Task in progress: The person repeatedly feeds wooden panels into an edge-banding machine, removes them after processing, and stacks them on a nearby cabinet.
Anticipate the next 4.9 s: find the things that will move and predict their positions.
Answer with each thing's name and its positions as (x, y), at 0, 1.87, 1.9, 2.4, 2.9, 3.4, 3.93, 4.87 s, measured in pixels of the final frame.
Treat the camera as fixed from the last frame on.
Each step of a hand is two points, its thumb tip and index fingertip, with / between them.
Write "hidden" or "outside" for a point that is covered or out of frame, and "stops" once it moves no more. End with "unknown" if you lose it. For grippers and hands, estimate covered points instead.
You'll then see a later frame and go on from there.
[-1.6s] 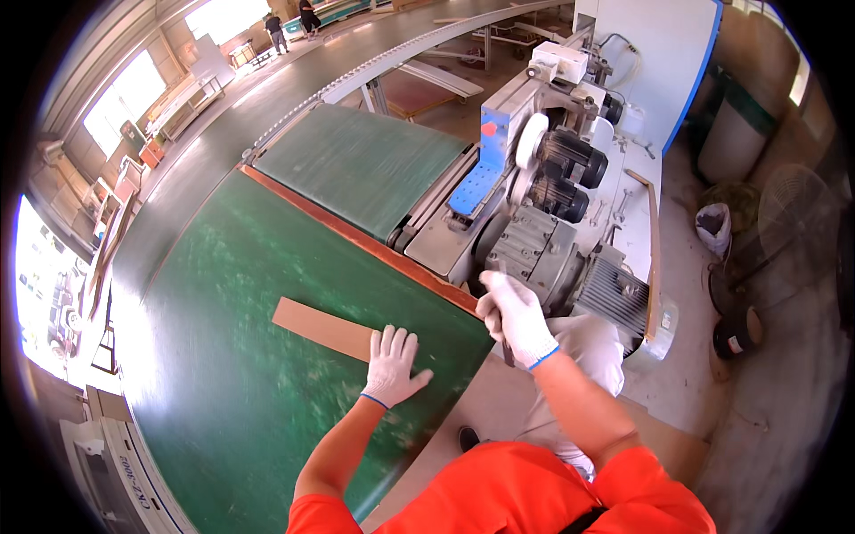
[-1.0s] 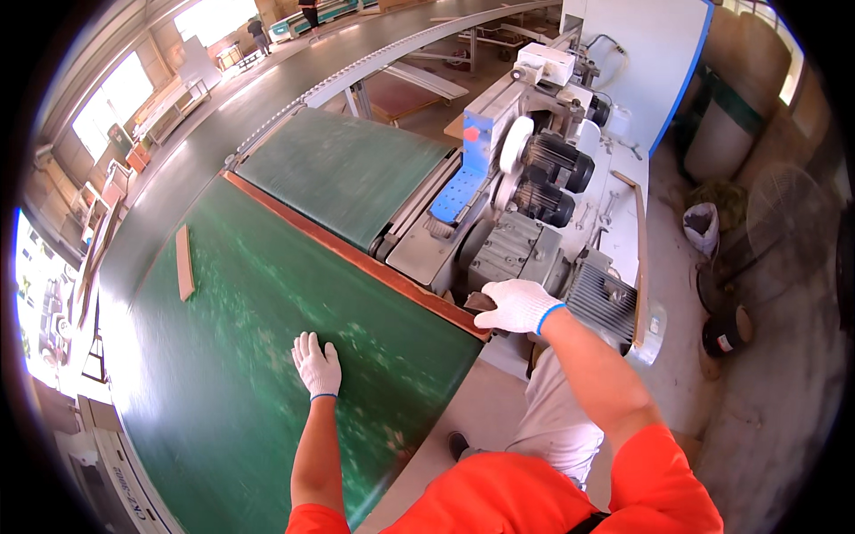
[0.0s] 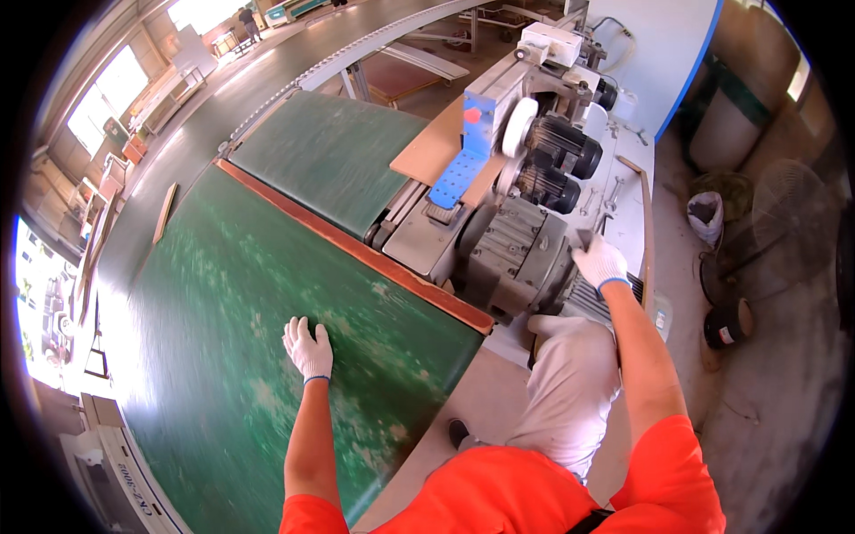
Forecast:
small dark sanding block: (583, 242) (625, 278) stops
wide wooden panel with label: (448, 150) (377, 241) (375, 245) (379, 317) (411, 402) outside outside hidden
left hand: (318, 327)/(303, 320) (297, 311)/(275, 301) (295, 313)/(274, 305) (304, 416)/(289, 415) outside outside outside outside
right hand: (580, 250)/(597, 245) (481, 404)/(482, 378) (475, 408)/(476, 382) (417, 399)/(418, 410) (477, 498)/(476, 500) outside outside outside

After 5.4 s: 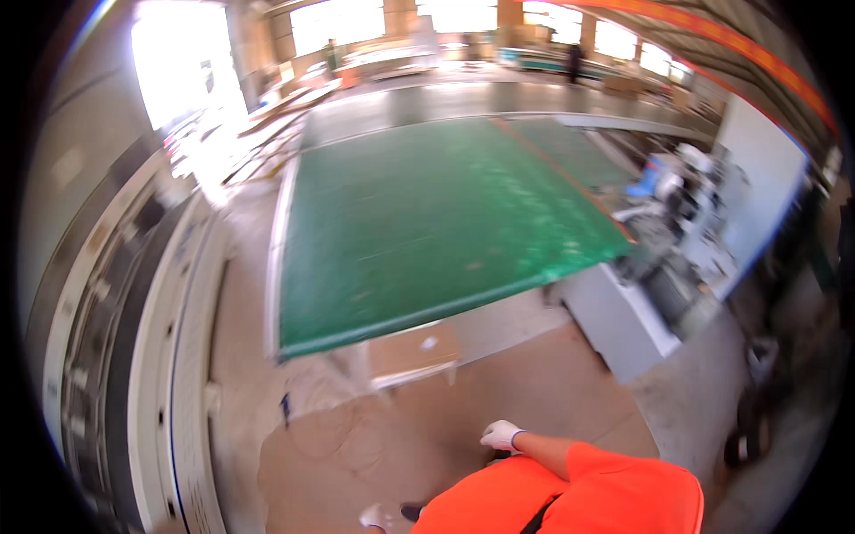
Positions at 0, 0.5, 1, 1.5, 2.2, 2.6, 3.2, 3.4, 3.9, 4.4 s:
long grooved wooden panel: hidden hidden (641, 217) (641, 217) (618, 228) (605, 237) (598, 239) (596, 249) (597, 271) (600, 280)
left hand: (379, 500)/(382, 500) (465, 343)/(459, 327) (456, 266)/(440, 259) (493, 241)/(481, 234) (555, 219)/(543, 212) (594, 210)/(584, 202) (565, 220)/(557, 215) (564, 237)/(557, 231) (572, 284)/(557, 277) (513, 343)/(516, 311)
right hand: (488, 441)/(491, 442) (577, 389)/(576, 394) (615, 332)/(613, 335) (636, 246)/(636, 246) (616, 226)/(620, 214) (623, 224)/(629, 214) (628, 224)/(635, 213) (630, 230)/(635, 218) (631, 228)/(639, 218) (644, 209)/(636, 210)

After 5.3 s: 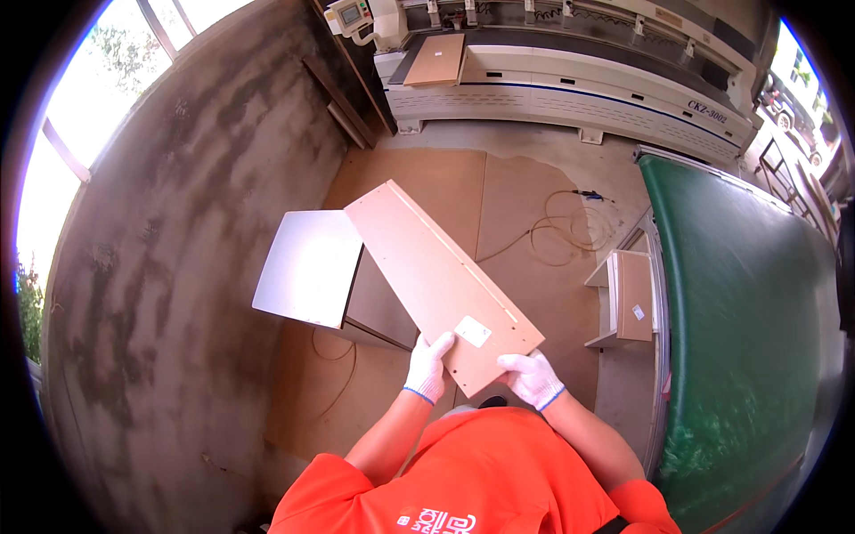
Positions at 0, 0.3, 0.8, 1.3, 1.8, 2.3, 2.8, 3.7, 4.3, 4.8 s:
long grooved wooden panel: (438, 278) (360, 294) (316, 271) hidden hidden hidden hidden hidden (302, 285) (302, 285)
long wooden panel with drilled holes: hidden hidden hidden hidden outside outside outside outside (647, 465) (531, 421)
left hand: (452, 336)/(444, 322) (352, 343)/(355, 337) (317, 315)/(296, 322) (589, 366)/(594, 342) (676, 455)/(693, 440) (670, 481)/(690, 471) (699, 513)/(716, 502) (681, 464)/(699, 457) (572, 412)/(558, 413) (439, 374)/(437, 374)
right hand: (502, 358)/(496, 337) (495, 368)/(486, 365) (567, 413)/(559, 410) (676, 493)/(679, 491) outside outside unknown

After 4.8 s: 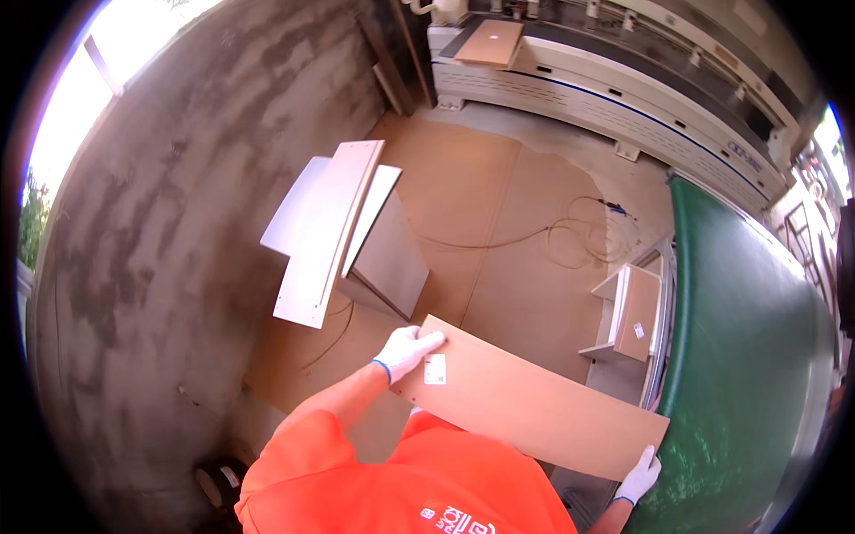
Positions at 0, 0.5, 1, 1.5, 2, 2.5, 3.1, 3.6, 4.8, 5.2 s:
long wooden panel with drilled holes: (528, 400) (380, 306) (306, 258) (314, 220) (297, 198) (301, 205) stops
left hand: (442, 336)/(438, 338) (308, 373)/(314, 376) (301, 354)/(301, 357) (296, 297)/(299, 298) (272, 267)/(280, 275) (328, 343)/(323, 320) (633, 523)/(630, 525) outside (653, 495)/(661, 489) (631, 421)/(623, 426)
right hand: (652, 448)/(646, 452) (509, 252)/(508, 243) (356, 284)/(358, 278) (401, 312)/(406, 310) (467, 350)/(469, 347) (516, 407)/(517, 406) outside outside (644, 503)/(657, 510) (627, 476)/(648, 484)

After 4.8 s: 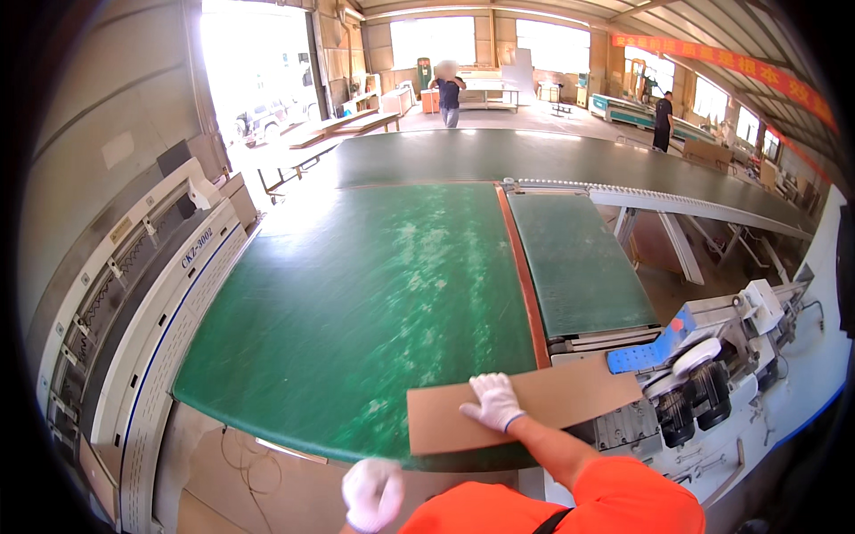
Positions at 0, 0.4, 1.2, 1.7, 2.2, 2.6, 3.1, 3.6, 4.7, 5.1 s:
long grooved wooden panel: (528, 402) (497, 442) (422, 471) (371, 527) outside outside outside hidden hidden hidden
left hand: (395, 479)/(388, 471) (369, 461)/(381, 461) (278, 473)/(291, 455) (273, 515)/(280, 523) outside unknown
right hand: (463, 408)/(474, 381) (426, 452)/(437, 416) (589, 414)/(572, 429) (528, 436)/(504, 436) (507, 460)/(478, 458) (425, 516)/(403, 507) outside unknown

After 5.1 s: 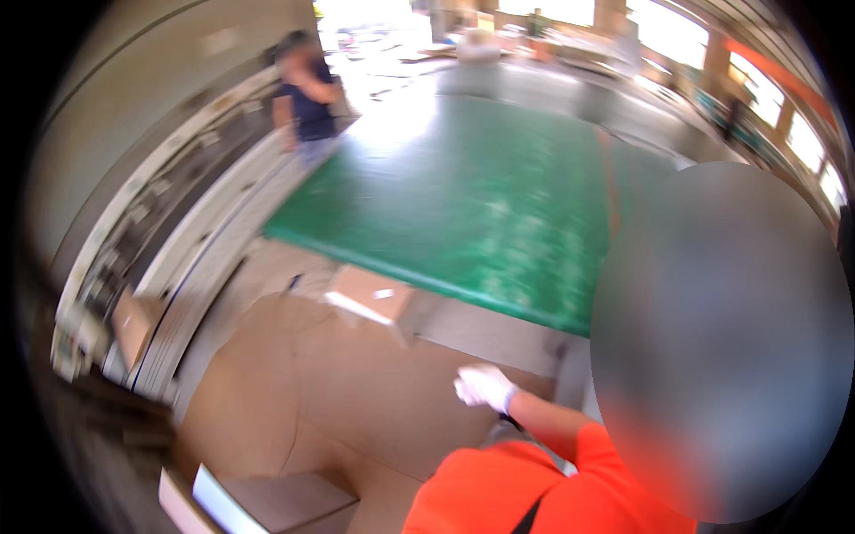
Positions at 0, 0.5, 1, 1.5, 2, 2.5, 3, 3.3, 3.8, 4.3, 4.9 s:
narrow wooden strip with label: hidden hidden hidden hidden hidden hidden (663, 422) (633, 451) (594, 484) (546, 502) (437, 523)
left hand: outside (397, 476)/(395, 480) (413, 481)/(410, 486) (429, 483)/(432, 489) (429, 468)/(428, 473) (410, 493)/(410, 497) (384, 529)/(384, 531) outside outside outside outside
right hand: (463, 372)/(464, 377) (606, 262)/(610, 262) (643, 257)/(657, 251) (640, 265)/(657, 258) (637, 268)/(653, 261) (625, 327)/(645, 316) unknown

